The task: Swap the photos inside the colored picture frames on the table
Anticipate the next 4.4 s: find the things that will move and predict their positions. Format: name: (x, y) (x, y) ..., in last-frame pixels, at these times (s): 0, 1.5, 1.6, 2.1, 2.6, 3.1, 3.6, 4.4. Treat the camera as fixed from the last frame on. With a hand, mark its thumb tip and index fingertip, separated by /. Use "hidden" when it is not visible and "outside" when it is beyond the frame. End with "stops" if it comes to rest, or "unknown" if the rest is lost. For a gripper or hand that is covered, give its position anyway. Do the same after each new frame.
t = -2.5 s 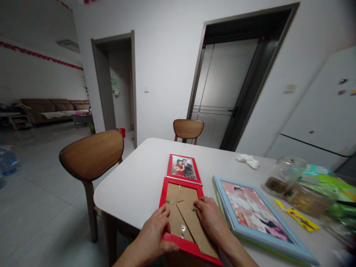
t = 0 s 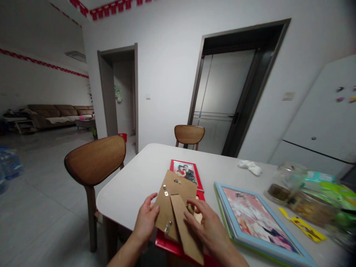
brown backing board with stand: (176, 208) (137, 209) (137, 209) (137, 209) (137, 209) (137, 209) (137, 209) (140, 211)
purple wedding photo: hidden (158, 206) (159, 208) (161, 211) (164, 185) (194, 214) (190, 217) (190, 221)
left hand: (160, 204)/(157, 194) (144, 211)/(142, 196) (141, 217)/(140, 203) (148, 237)/(155, 215) (153, 203)/(158, 193) (175, 226)/(169, 206) (178, 258)/(184, 232) (124, 229)/(131, 211)
right hand: (189, 212)/(187, 201) (211, 217)/(208, 201) (211, 219)/(208, 205) (209, 222)/(206, 212) (195, 216)/(192, 204) (207, 206)/(199, 200) (202, 207)/(195, 202) (150, 226)/(153, 209)

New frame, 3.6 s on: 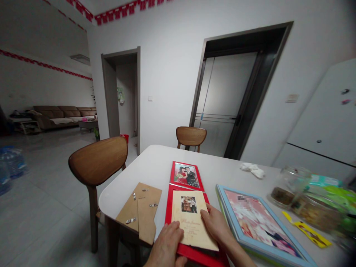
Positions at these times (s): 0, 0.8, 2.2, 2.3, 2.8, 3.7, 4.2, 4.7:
brown backing board with stand: (141, 209) (142, 211) (190, 218) stops
left hand: (179, 259)/(185, 233) (126, 229)/(133, 211) (186, 257)/(184, 239) (186, 256)/(185, 235) (186, 259)/(184, 228) stops
right hand: (203, 209)/(196, 204) (152, 226)/(154, 210) (205, 220)/(201, 212) (204, 218)/(200, 211) (202, 218)/(199, 215) (184, 189)/(186, 192) (177, 205)/(174, 209) (185, 223)/(178, 225)

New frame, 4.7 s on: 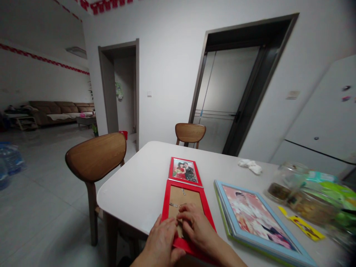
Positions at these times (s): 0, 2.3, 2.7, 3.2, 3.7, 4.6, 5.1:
red picture frame: (186, 216) (259, 206) (254, 209) stops
red picture frame: (185, 171) (185, 171) (185, 171) (185, 173) (180, 210) (176, 209) (180, 212)
photo of couple in red dress and dark suit: (185, 171) (185, 171) (185, 171) (185, 172) (180, 208) hidden hidden
left hand: (182, 255)/(180, 225) (260, 224)/(246, 218) (226, 199)/(218, 189) (188, 191)/(187, 184) (199, 265)/(204, 235) (161, 224)/(154, 206) (166, 240)/(163, 215)

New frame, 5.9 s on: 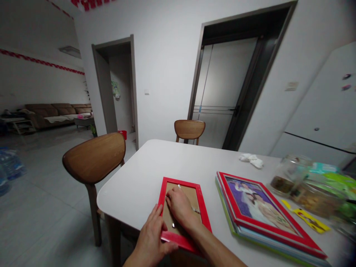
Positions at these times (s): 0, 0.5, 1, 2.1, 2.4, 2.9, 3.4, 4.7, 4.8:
red picture frame: (184, 213) (183, 212) (186, 214) (186, 218) (185, 214) (190, 215) (191, 211) (190, 213) (189, 214)
brown backing board with stand: (183, 212) (183, 211) (185, 213) (176, 203) (148, 200) (136, 205) stops
photo of couple in red dress and dark suit: hidden hidden hidden hidden (185, 213) (190, 213) (182, 197) (162, 206) (159, 201)
left hand: (174, 247)/(169, 234) (175, 249)/(169, 232) (176, 250)/(170, 233) (168, 208)/(168, 198) (140, 196)/(143, 195) (138, 205)/(137, 190) (185, 218)/(193, 201) (155, 225)/(166, 213) (152, 217)/(163, 205)
right hand: (167, 196)/(167, 199) (173, 192)/(172, 189) (201, 211)/(193, 211) (187, 214)/(183, 201) (201, 213)/(201, 201) (210, 212)/(212, 197) (203, 202)/(209, 184) (211, 223)/(207, 210) (210, 222)/(206, 209)

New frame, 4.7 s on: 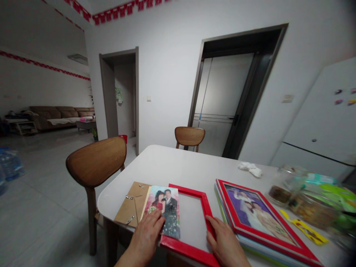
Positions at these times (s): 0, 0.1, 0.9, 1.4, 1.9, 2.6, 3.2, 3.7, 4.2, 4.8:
brown backing board with stand: (137, 207) (137, 207) (137, 207) (137, 207) (137, 207) (136, 207) (140, 212) (181, 220) (188, 217) (191, 220)
photo of couple in red dress and dark suit: (162, 211) (160, 205) (195, 214) (189, 216) (187, 217) (188, 220) (188, 220) (188, 220) hidden hidden
left hand: (155, 229)/(166, 218) (152, 220)/(163, 210) (173, 232)/(170, 210) (175, 246)/(177, 223) (179, 248)/(179, 236) (151, 237)/(148, 210) (127, 236)/(136, 216) (170, 247)/(173, 227) (184, 247)/(186, 231) (182, 248)/(179, 223)
right hand: (210, 230)/(207, 217) (209, 228)/(205, 215) (208, 205)/(202, 195) (202, 207)/(197, 198) (197, 211)/(200, 202) (204, 224)/(204, 212) (147, 242)/(147, 226) (198, 248)/(191, 230) (208, 245)/(201, 228) (208, 243)/(205, 230)

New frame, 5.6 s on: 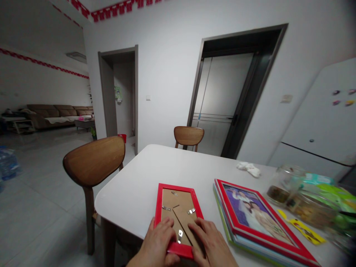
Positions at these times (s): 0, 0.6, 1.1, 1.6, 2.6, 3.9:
left hand: (178, 264)/(177, 241) (175, 260)/(176, 240) (174, 259)/(175, 236) (176, 261)/(178, 234) outside/(178, 232) (177, 265)/(176, 232)
right hand: (195, 246)/(188, 226) (193, 213)/(188, 213) (193, 210)/(191, 217) (178, 210)/(174, 212) (167, 211)/(165, 219) (177, 201)/(174, 203)

